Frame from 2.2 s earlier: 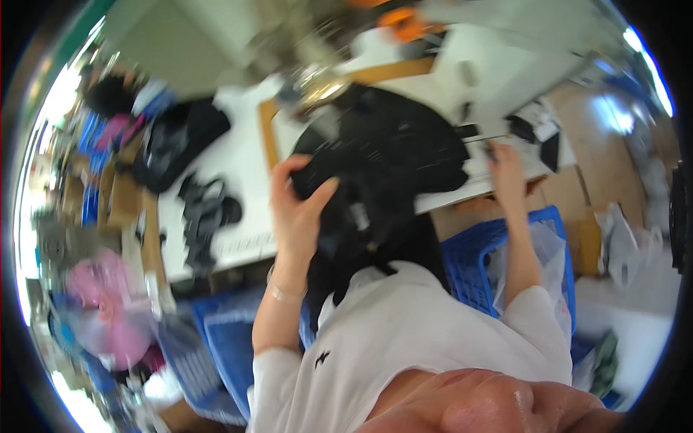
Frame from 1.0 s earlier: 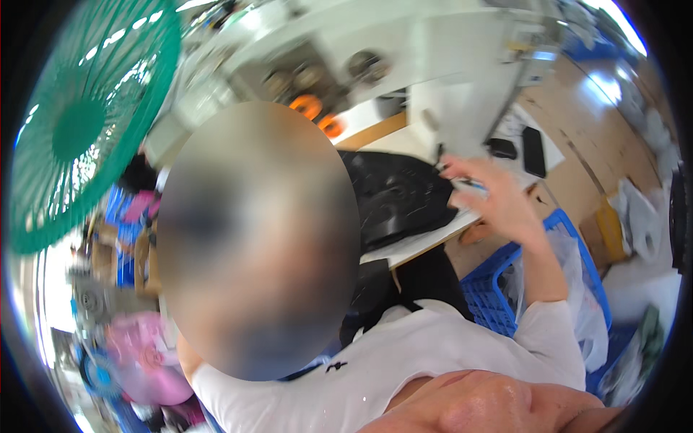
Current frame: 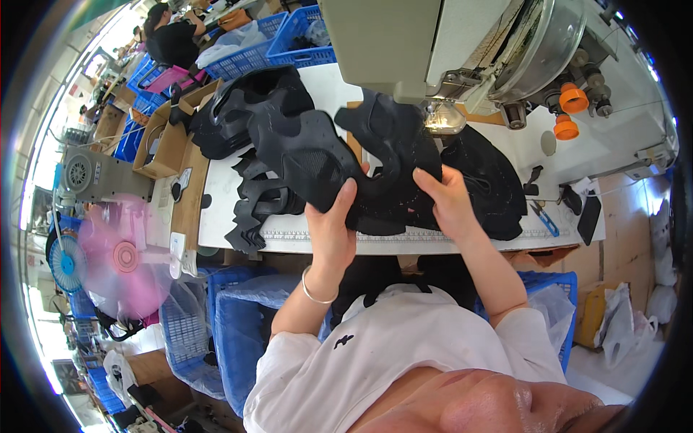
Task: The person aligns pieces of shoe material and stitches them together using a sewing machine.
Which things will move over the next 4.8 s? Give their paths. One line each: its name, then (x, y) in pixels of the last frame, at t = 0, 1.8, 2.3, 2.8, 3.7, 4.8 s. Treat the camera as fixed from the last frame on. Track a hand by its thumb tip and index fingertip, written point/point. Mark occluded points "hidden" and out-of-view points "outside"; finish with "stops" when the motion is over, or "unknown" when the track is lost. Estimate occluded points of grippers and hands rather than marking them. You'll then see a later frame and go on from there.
black mesh shoe upper with grey overlay: (363, 173) (429, 164) (429, 165) (421, 159) (409, 150) (394, 126)
left hand: (352, 181)/(346, 160) (411, 153)/(423, 137) (411, 154)/(422, 139) unknown

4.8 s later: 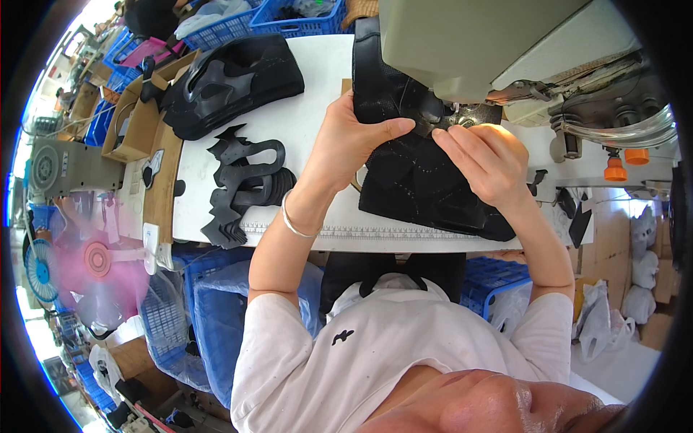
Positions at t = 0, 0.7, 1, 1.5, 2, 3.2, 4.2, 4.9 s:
black mesh shoe upper with grey overlay: (403, 114) (435, 138) (440, 150) (440, 144) (447, 140) (449, 140) stops
left hand: (408, 123)/(399, 105) (418, 151)/(430, 132) (421, 145)/(437, 131) (416, 148)/(433, 132) (418, 147)/(433, 131) (427, 147)/(439, 131) (428, 143)/(438, 126) (429, 142)/(440, 124)
right hand: (454, 151)/(445, 135) (460, 155)/(462, 143) (453, 158)/(450, 156) (441, 159)/(430, 164) (444, 159)/(434, 165) (454, 155)/(442, 153) (454, 151)/(443, 149) (454, 150)/(445, 146)

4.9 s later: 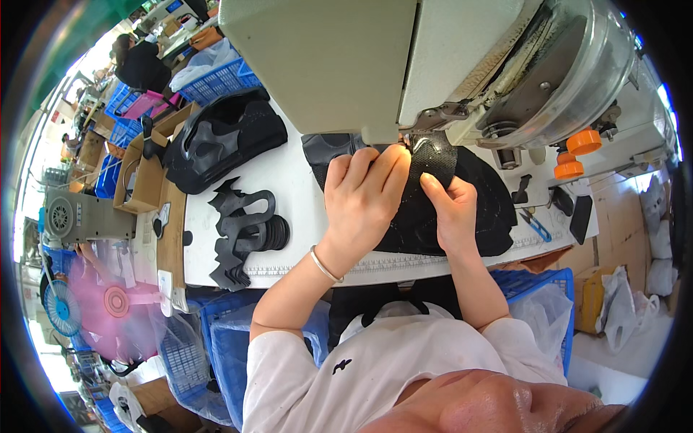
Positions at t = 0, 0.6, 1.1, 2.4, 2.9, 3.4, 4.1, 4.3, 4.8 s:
left hand: (396, 175)/(401, 157) (395, 179)/(403, 152) (388, 183)/(403, 152) (389, 180)/(404, 150) (387, 181)/(401, 155) (388, 180)/(400, 153) (393, 176)/(401, 151) (393, 176)/(398, 157) (377, 198)/(382, 163)
right hand: (424, 177)/(415, 176) (413, 183)/(406, 183) (409, 184)/(403, 183) (414, 179)/(406, 178) (417, 181)/(408, 177) (417, 179)/(409, 173) (423, 170)/(415, 168) (411, 187)/(406, 185) (396, 194)/(390, 189)

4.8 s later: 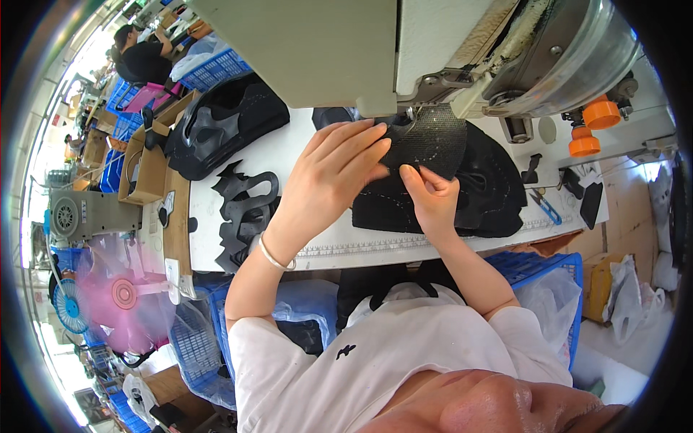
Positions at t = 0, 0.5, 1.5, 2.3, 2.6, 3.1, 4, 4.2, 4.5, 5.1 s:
black mesh shoe upper with grey overlay: (414, 146) (412, 148) (417, 148) (421, 150) (423, 150) (425, 150) (420, 150) (420, 153) (420, 158) (424, 159)
left hand: (382, 176)/(386, 139) (378, 154)/(393, 132) (383, 154)/(400, 130) (396, 151)/(405, 131) (399, 152)/(406, 131) (403, 149)/(410, 126) (396, 174)/(397, 141) (394, 208)/(395, 145) (384, 175)/(400, 142) (376, 187)/(407, 139)
right hand: (402, 172)/(396, 167) (384, 176)/(376, 176) (377, 178)/(370, 182) (401, 187)/(393, 183) (407, 187)/(398, 181) (414, 183)/(408, 172) (404, 186)/(397, 177) (406, 186)/(399, 176) (408, 185)/(398, 175) (420, 183)/(411, 175)

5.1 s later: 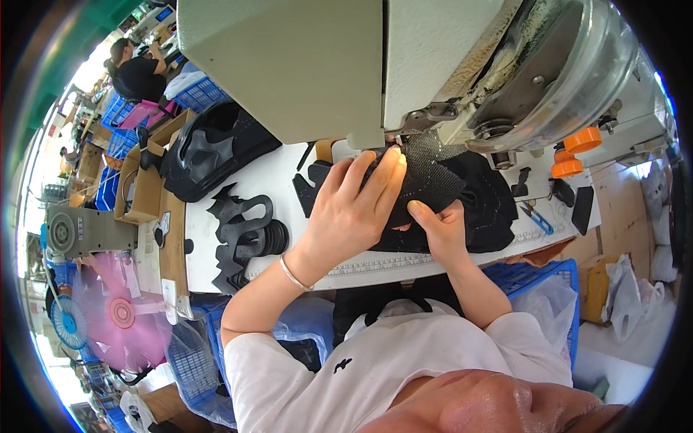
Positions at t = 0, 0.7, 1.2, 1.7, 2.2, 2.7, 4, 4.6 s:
black mesh shoe upper with grey overlay: (414, 182) (415, 179) (416, 177) (415, 173) (414, 175) (415, 173) (401, 174) (406, 172)
left hand: (368, 210)/(397, 163) (380, 210)/(398, 160) (387, 199)/(399, 159) (394, 206)/(396, 157) (386, 195)/(394, 161) (384, 208)/(396, 161) (374, 209)/(388, 162) (380, 203)/(389, 164)
right hand: (411, 205)/(401, 198) (418, 199)/(407, 194) (421, 192)/(413, 188) (414, 192)/(406, 200) (410, 198)/(410, 214) (411, 195)/(404, 199) (398, 187)/(393, 195) (401, 184)/(392, 187)

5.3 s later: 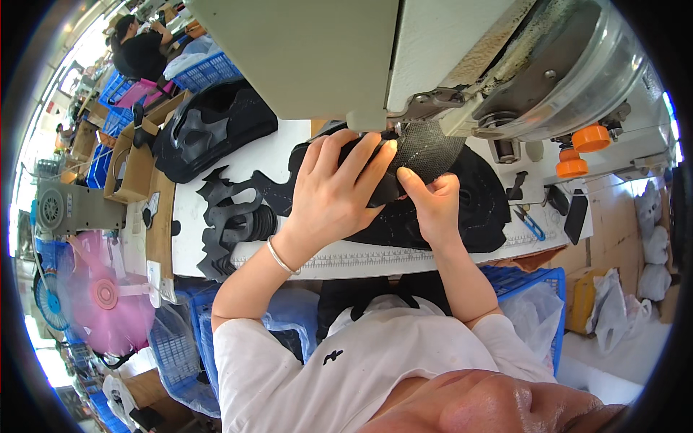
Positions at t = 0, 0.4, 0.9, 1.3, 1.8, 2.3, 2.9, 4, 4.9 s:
black mesh shoe upper with grey overlay: (398, 160) (399, 165) (400, 172) (398, 178) (402, 178) (404, 179) (408, 181) (409, 191) (411, 189)
left hand: (375, 194)/(388, 148) (381, 198)/(394, 147) (392, 206)/(390, 151) (392, 208)/(390, 154) (392, 199)/(394, 151) (398, 196)/(396, 151) (409, 191)/(397, 147) (411, 222)/(395, 165) (417, 222)/(398, 163)
right hand: (402, 171)/(394, 175) (407, 168)/(400, 171) (409, 174)/(404, 183) (415, 169)/(418, 188) (416, 173)/(428, 193) (421, 172)/(430, 192) (426, 164)/(434, 182) (436, 153)/(434, 158) (438, 148)/(441, 152)

